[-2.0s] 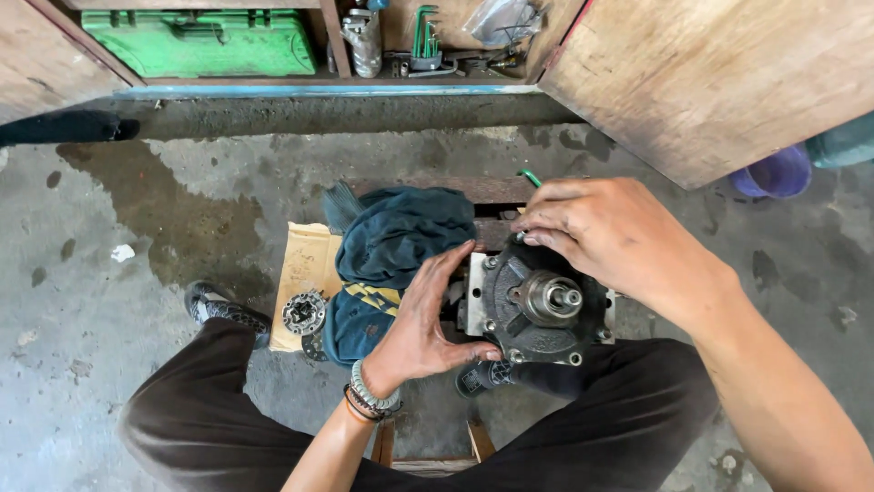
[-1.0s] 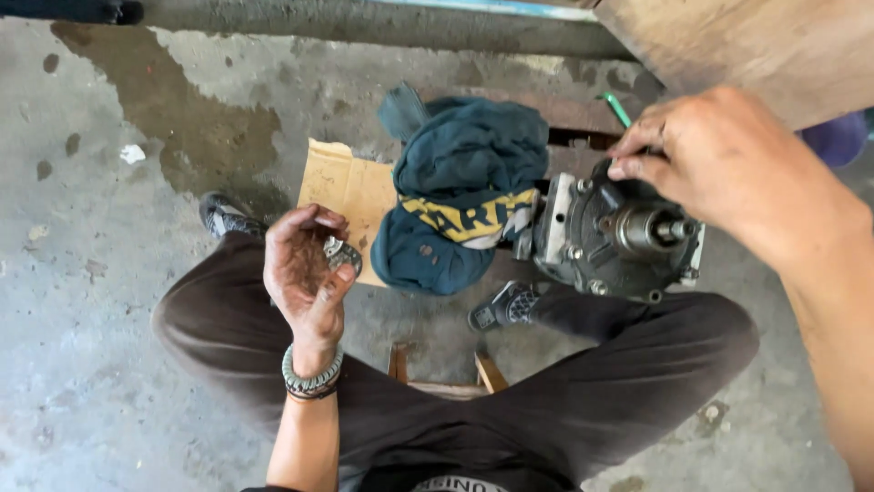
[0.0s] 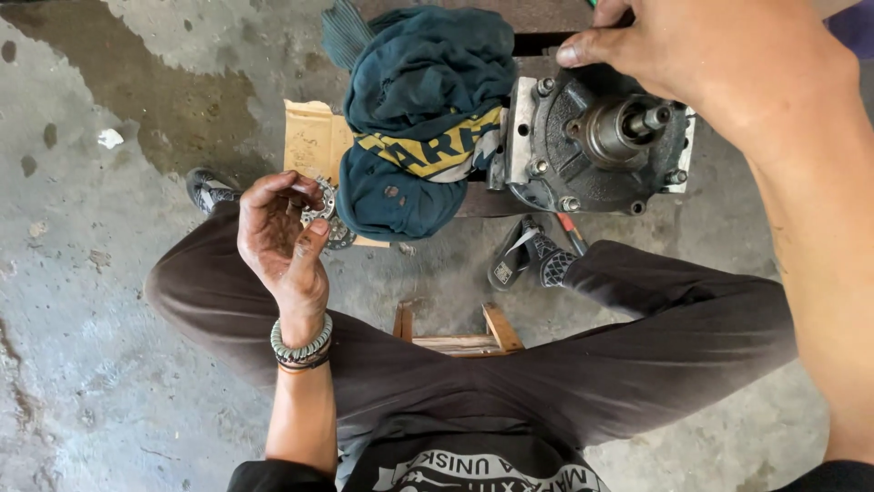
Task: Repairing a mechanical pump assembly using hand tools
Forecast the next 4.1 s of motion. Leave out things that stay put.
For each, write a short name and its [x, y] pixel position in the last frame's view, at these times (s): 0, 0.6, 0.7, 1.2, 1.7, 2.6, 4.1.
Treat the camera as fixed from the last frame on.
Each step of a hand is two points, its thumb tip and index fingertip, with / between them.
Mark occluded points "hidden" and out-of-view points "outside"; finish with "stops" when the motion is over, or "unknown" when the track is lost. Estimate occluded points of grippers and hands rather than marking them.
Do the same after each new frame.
teal rag with yellow lettering: [421, 116] [421, 116] [421, 116] [415, 116] [366, 121] [437, 121] [437, 121]
left hand: [325, 221]/[290, 179] [402, 171]/[329, 103] [426, 176]/[381, 93] [338, 123]/[333, 98] [272, 37]/[229, 7] [328, 213]/[325, 204] [332, 192]/[329, 200]
right hand: [583, 54]/[616, 36] [567, 33]/[590, 19] [555, 32]/[588, 17] unknown

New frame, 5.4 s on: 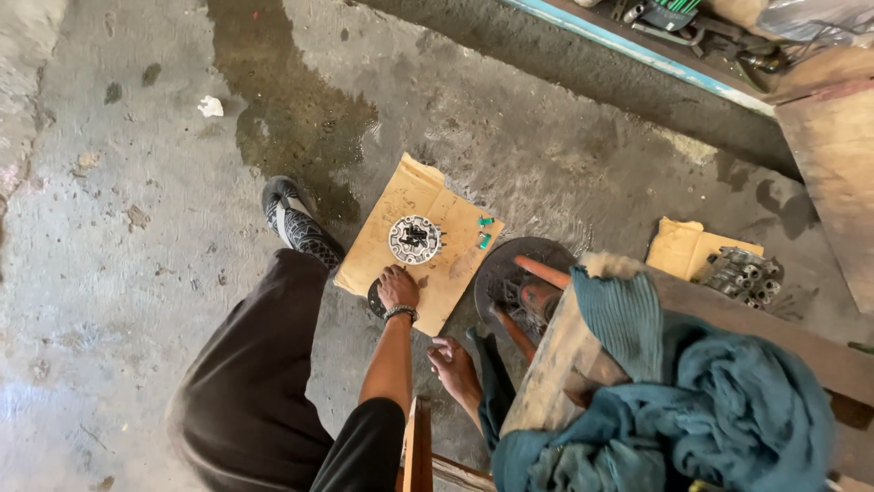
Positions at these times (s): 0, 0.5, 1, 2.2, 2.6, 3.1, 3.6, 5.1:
small steel bolt: hidden hidden [390, 449] outside hidden hidden hidden hidden
left hand: [409, 270]/[397, 271] [394, 285]/[400, 280] outside/[403, 475] outside outside outside outside outside
right hand: [428, 349]/[434, 342] [399, 303]/[404, 292] [409, 450]/[409, 415] outside outside outside outside outside

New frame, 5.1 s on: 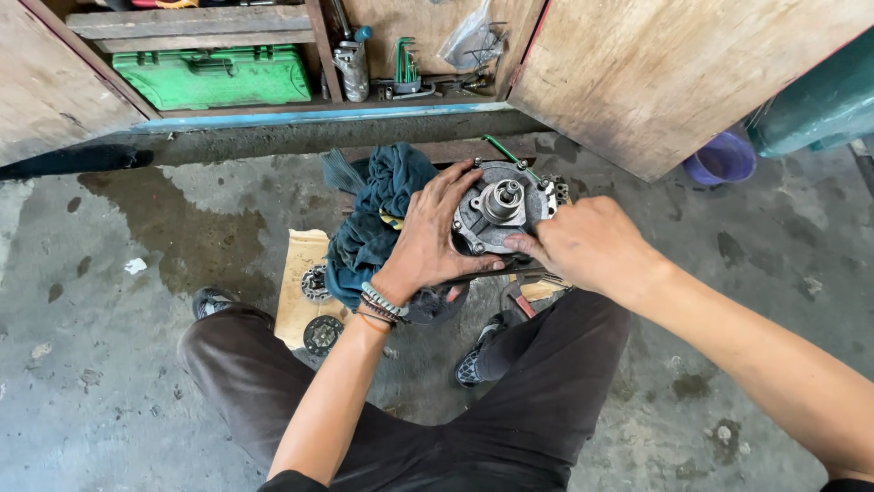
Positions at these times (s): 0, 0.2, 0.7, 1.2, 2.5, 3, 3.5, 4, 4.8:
left hand: [503, 269]/[483, 172] [503, 268]/[477, 164] [502, 265]/[472, 164] [502, 265]/[470, 166] [505, 263]/[475, 173] [505, 262]/[476, 172] [506, 260]/[473, 167] [513, 264]/[500, 145] [502, 261]/[516, 166]
right hand: [516, 241]/[553, 243] [532, 238]/[544, 219] [534, 254]/[530, 241] [548, 243]/[561, 228] [540, 260]/[547, 257] [535, 251]/[550, 257] [529, 248]/[534, 250] [556, 245]/[551, 224] [556, 258]/[536, 253]

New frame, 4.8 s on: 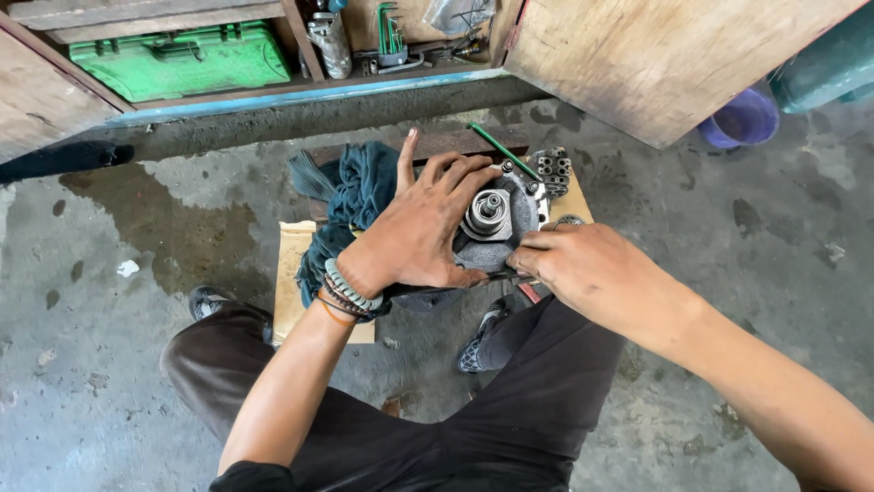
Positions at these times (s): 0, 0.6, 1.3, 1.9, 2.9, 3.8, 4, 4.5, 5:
right hand: [542, 274]/[520, 267] [534, 271]/[537, 265] [522, 266]/[530, 264] [521, 259]/[547, 247] [521, 270]/[536, 265] [520, 268]/[532, 260] [516, 254]/[543, 248] [532, 278]/[543, 270] [518, 270]/[539, 262]

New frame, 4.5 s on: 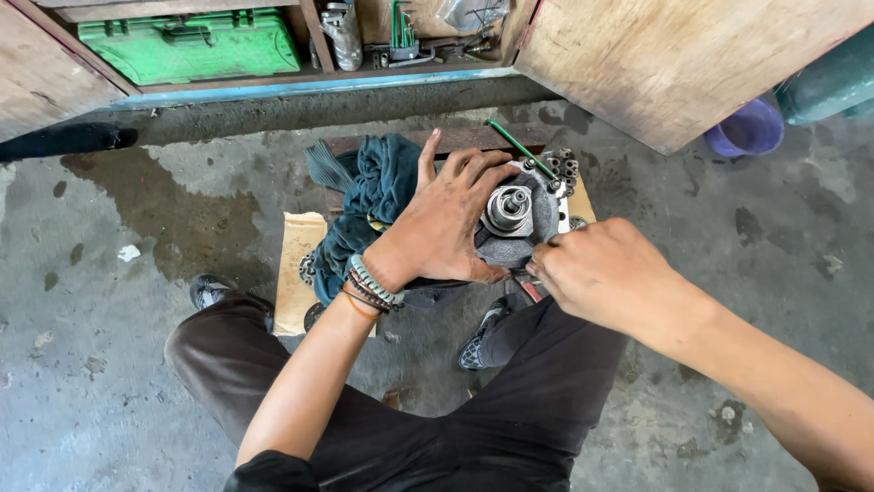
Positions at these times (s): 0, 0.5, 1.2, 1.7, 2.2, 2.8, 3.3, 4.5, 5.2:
right hand: [547, 274]/[558, 267] [534, 267]/[554, 259] [542, 270]/[546, 254] [539, 268]/[554, 256] [529, 263]/[558, 262] [541, 261]/[548, 245] [536, 258]/[558, 259] [561, 251]/[546, 248] [525, 252]/[554, 269]

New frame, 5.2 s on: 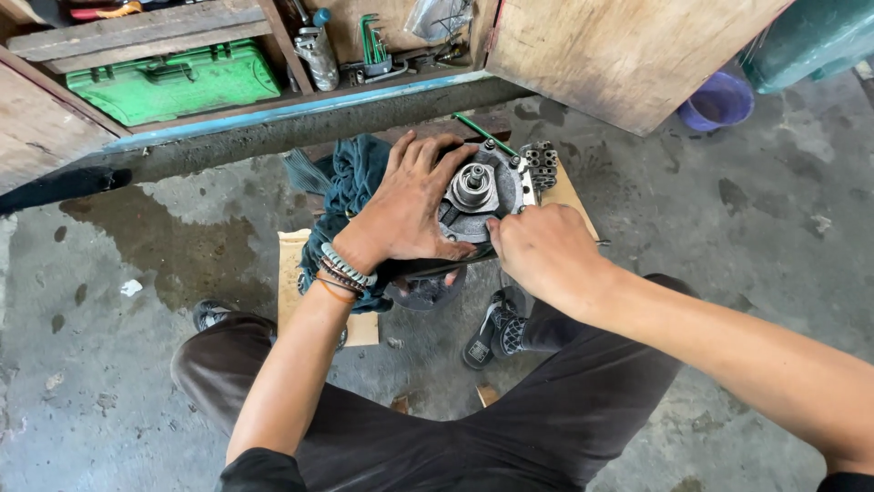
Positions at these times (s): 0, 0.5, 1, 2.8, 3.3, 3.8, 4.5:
grey metal pump assembly: [474, 195] [468, 200] [468, 201] hidden hidden hidden [450, 233]
small steel bolt: hidden [502, 239] hidden hidden hidden hidden [488, 286]
Y-shaped socket wrench: hidden hidden hidden [580, 257] [575, 259] [599, 272] [743, 224]
left hand: [472, 255]/[474, 146] [464, 266]/[459, 144] [456, 268]/[442, 147] unknown
right hand: [492, 232]/[523, 247] [505, 205]/[541, 236] [502, 237]/[527, 240] [560, 272]/[567, 269] [558, 273]/[566, 271] [590, 274]/[602, 270] [763, 217]/[747, 207]

